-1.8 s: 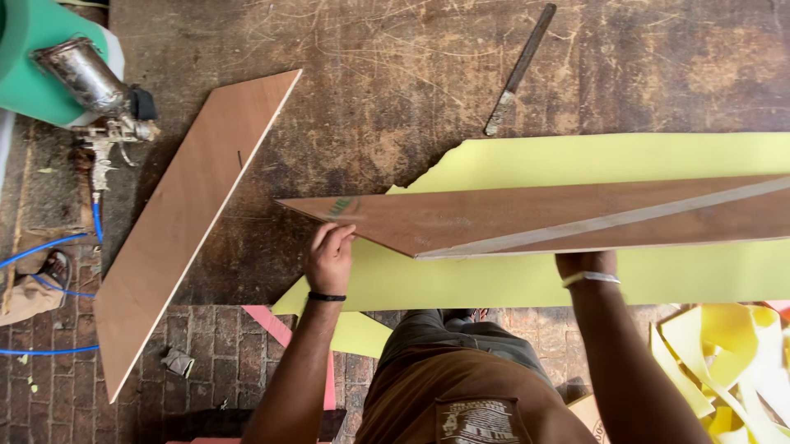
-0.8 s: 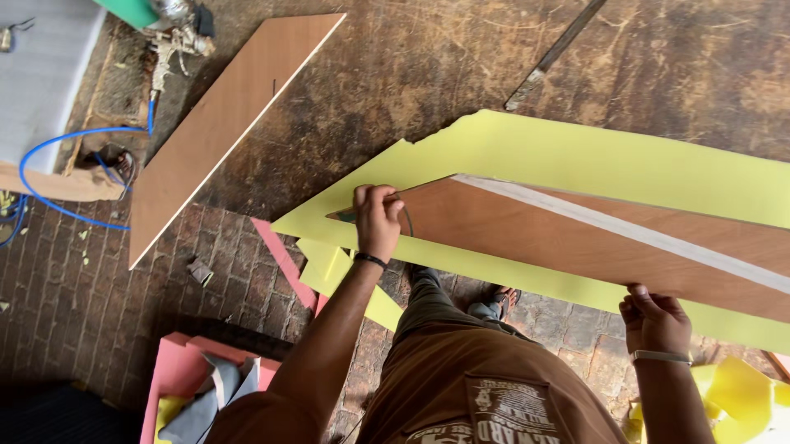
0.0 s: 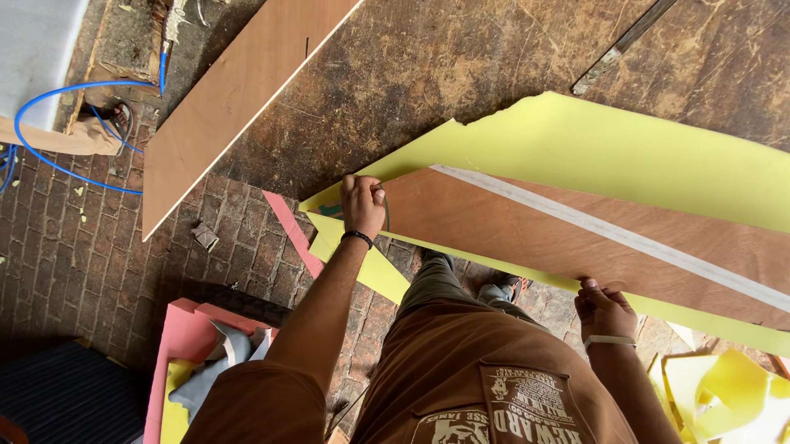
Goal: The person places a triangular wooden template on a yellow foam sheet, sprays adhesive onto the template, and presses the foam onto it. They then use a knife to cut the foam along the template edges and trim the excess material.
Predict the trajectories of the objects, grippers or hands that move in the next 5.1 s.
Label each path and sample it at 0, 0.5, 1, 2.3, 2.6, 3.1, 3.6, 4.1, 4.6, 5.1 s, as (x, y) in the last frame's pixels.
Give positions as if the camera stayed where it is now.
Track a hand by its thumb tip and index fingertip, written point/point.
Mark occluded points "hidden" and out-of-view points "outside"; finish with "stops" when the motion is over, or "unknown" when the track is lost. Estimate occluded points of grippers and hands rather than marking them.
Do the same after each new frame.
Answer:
plywood panel with white stripe: (586, 243) (587, 238) (629, 252) (628, 271) (640, 268) (604, 240) (570, 230) (569, 217) (566, 192) (557, 200)
long dark metal cutting blade: (632, 37) (632, 37) (632, 37) (632, 37) (632, 37) (632, 37) outside (549, 71) (482, 125) (460, 141)
left hand: (379, 189)/(374, 186) (389, 184)/(386, 181) (401, 187)/(398, 181) (512, 225)/(515, 192) (551, 266)/(534, 207) (539, 251)/(522, 192) (535, 225)/(524, 203) (543, 219)/(534, 191) (515, 211)/(443, 179) (499, 223)/(435, 191)
right hand: (594, 282)/(602, 290) (606, 283)/(614, 293) (599, 284)/(605, 293) (727, 316)/outside (778, 319)/outside (646, 145)/(659, 117) (593, 56)/(613, 41) (574, 128)/(565, 124) (533, 144)/(513, 125) (516, 153)/(487, 138)

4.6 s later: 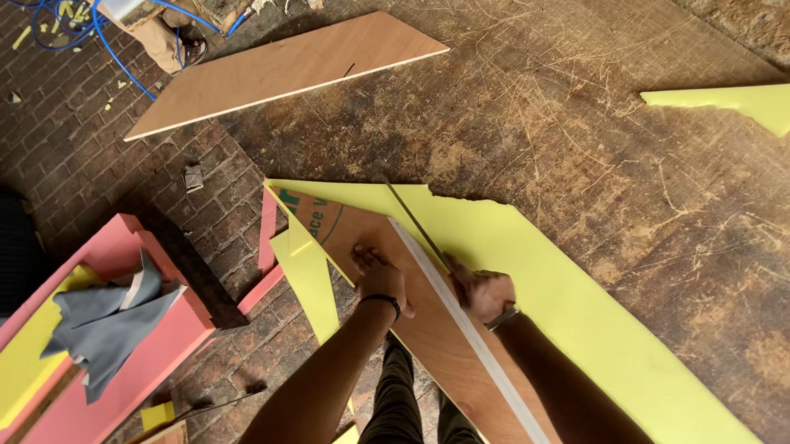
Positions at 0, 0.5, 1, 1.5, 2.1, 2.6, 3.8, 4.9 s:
plywood panel with white stripe: (457, 333) (448, 335) (448, 335) (451, 339) (459, 347) (455, 365) (450, 355) (458, 373)
long dark metal cutting blade: (422, 232) (397, 231) (405, 238) (422, 252) (494, 329) (525, 392) outside outside
left hand: (410, 318)/(376, 252) (392, 319)/(364, 257) (396, 318)/(364, 255) (400, 315)/(362, 248) (403, 309)/(364, 247) outside/(500, 403) outside outside
right hand: (453, 275)/(446, 250) (437, 273)/(419, 244) (437, 267)/(425, 251) (457, 300)/(447, 278) (526, 362)/(514, 343) (556, 416)/(537, 392) outside outside

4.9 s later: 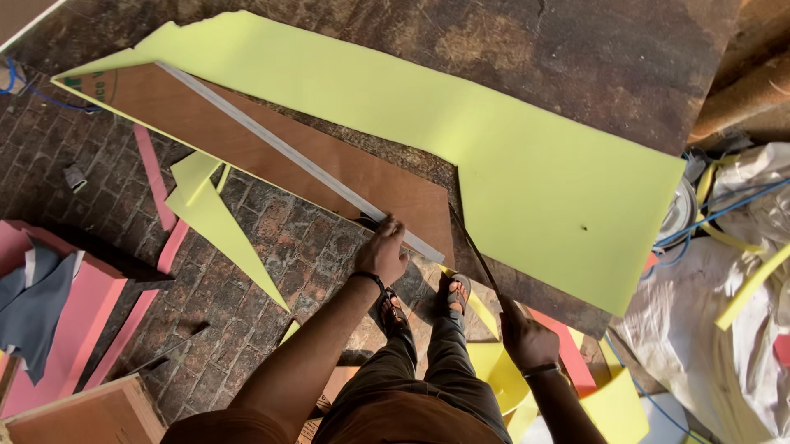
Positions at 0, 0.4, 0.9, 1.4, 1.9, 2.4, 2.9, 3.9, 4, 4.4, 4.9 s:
plywood panel with white stripe: (286, 160) (287, 138) stops
long dark metal cutting blade: (481, 263) (433, 245) (235, 167) (140, 124) (91, 46) (167, 43) (148, 58) (100, 55) (103, 56) (103, 48) (100, 62)
left hand: (405, 256)/(397, 222) (325, 284)/(317, 273) (267, 280)/(268, 276) (179, 223)/(190, 222) (116, 148)/(118, 147) (106, 74)/(112, 77) (113, 57)/(118, 50) (99, 62)/(113, 56) (97, 59)/(111, 54) (93, 55)/(107, 51) (93, 59)/(104, 56)
right hand: (503, 317)/(503, 297) (462, 286)/(459, 264) (281, 216)/(267, 190) (181, 152)/(165, 131) (114, 79)/(120, 72) (160, 91)/(168, 85) (125, 104)/(135, 101) (76, 70)/(86, 62) (81, 69)/(91, 62) (81, 69)/(88, 61) (78, 79)/(87, 74)

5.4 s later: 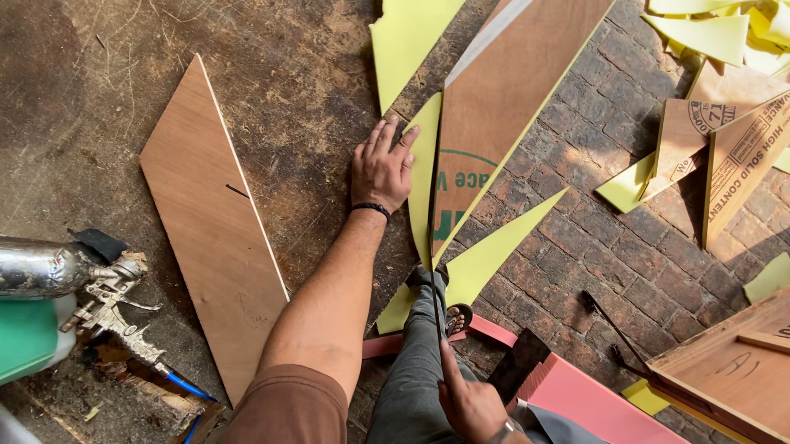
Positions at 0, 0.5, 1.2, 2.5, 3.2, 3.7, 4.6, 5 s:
long dark metal cutting blade: (437, 302) (561, 258) outside (490, 129) (480, 134) (501, 96) (589, 47) (585, 32)
small triangular yellow foam piece: (422, 166) (422, 165) (385, 145) hidden hidden hidden hidden hidden
long thin yellow foam strip: hidden hidden hidden hidden (462, 143) (469, 149) (509, 142) (557, 88)
left hand: (406, 151)/(413, 123) (423, 153)/(416, 119) (380, 152)/(383, 148) (448, 181)/(440, 181) (446, 186)/(441, 183) (465, 209)/(460, 208) (522, 141)/(512, 139) (550, 125)/(543, 127)
right hand: (440, 389)/(449, 343) (548, 332)/(559, 314) (556, 42)/(547, 22) (538, 74)/(512, 94) (517, 87)/(492, 106) (531, 55)/(509, 72) outside/(603, 14) outside

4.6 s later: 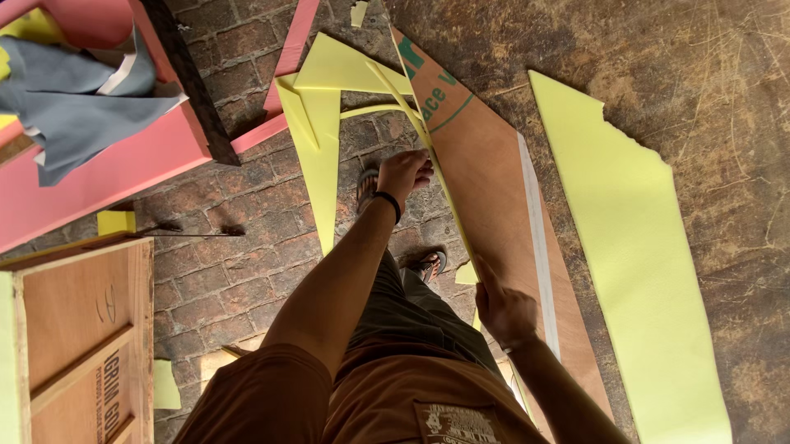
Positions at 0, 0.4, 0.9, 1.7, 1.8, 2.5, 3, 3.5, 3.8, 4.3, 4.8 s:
long dark metal cutting blade: (463, 234) (466, 245) (488, 278) (546, 419) (547, 421) outside outside outside outside outside (675, 394)
long thin yellow foam strip: (430, 148) (445, 204) (432, 243) (430, 351) (426, 357) (423, 427) outside (521, 437) (465, 414) (471, 440) (408, 398)
left hand: (425, 155)/(427, 157) (426, 172)/(423, 174) (382, 211)/(384, 213) (334, 336)/(338, 320) (325, 350)/(329, 334) outside/(374, 424) outside/(563, 423) (506, 431)/(503, 420) (436, 414)/(437, 406) (454, 439)/(452, 428) (361, 402)/(361, 396)
right hand: (479, 280)/(481, 253) (480, 295)/(485, 272) (508, 346)/(508, 327) outside outside outside outside outside outside outside outside

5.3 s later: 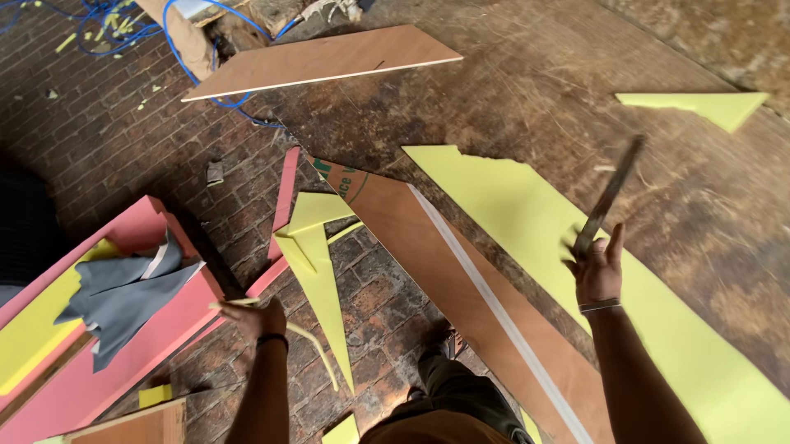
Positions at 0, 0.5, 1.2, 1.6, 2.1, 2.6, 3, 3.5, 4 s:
plywood panel with white stripe: (481, 302) (467, 306) (400, 388) outside outside outside hidden hidden hidden
large yellow foam sheet: (636, 308) (636, 308) (636, 308) (636, 308) (636, 308) (636, 308) (651, 367) (608, 351) (566, 300)
long dark metal cutting blade: (610, 197) (604, 182) stops
left hand: (271, 302)/(216, 303) (371, 190)/(367, 154) (389, 257)/(402, 251) (468, 406)/(512, 412) (421, 366)/(450, 357) (446, 232)/(460, 209) (462, 177)/(501, 145) (428, 156)/(463, 135) (373, 122)/(400, 109)
right hand: (602, 244)/(608, 231) (451, 278)/(478, 254) (390, 394)/(402, 401) outside outside (517, 368)/(534, 370) (615, 353)/(613, 366) (558, 319)/(562, 323) (510, 182)/(519, 173)

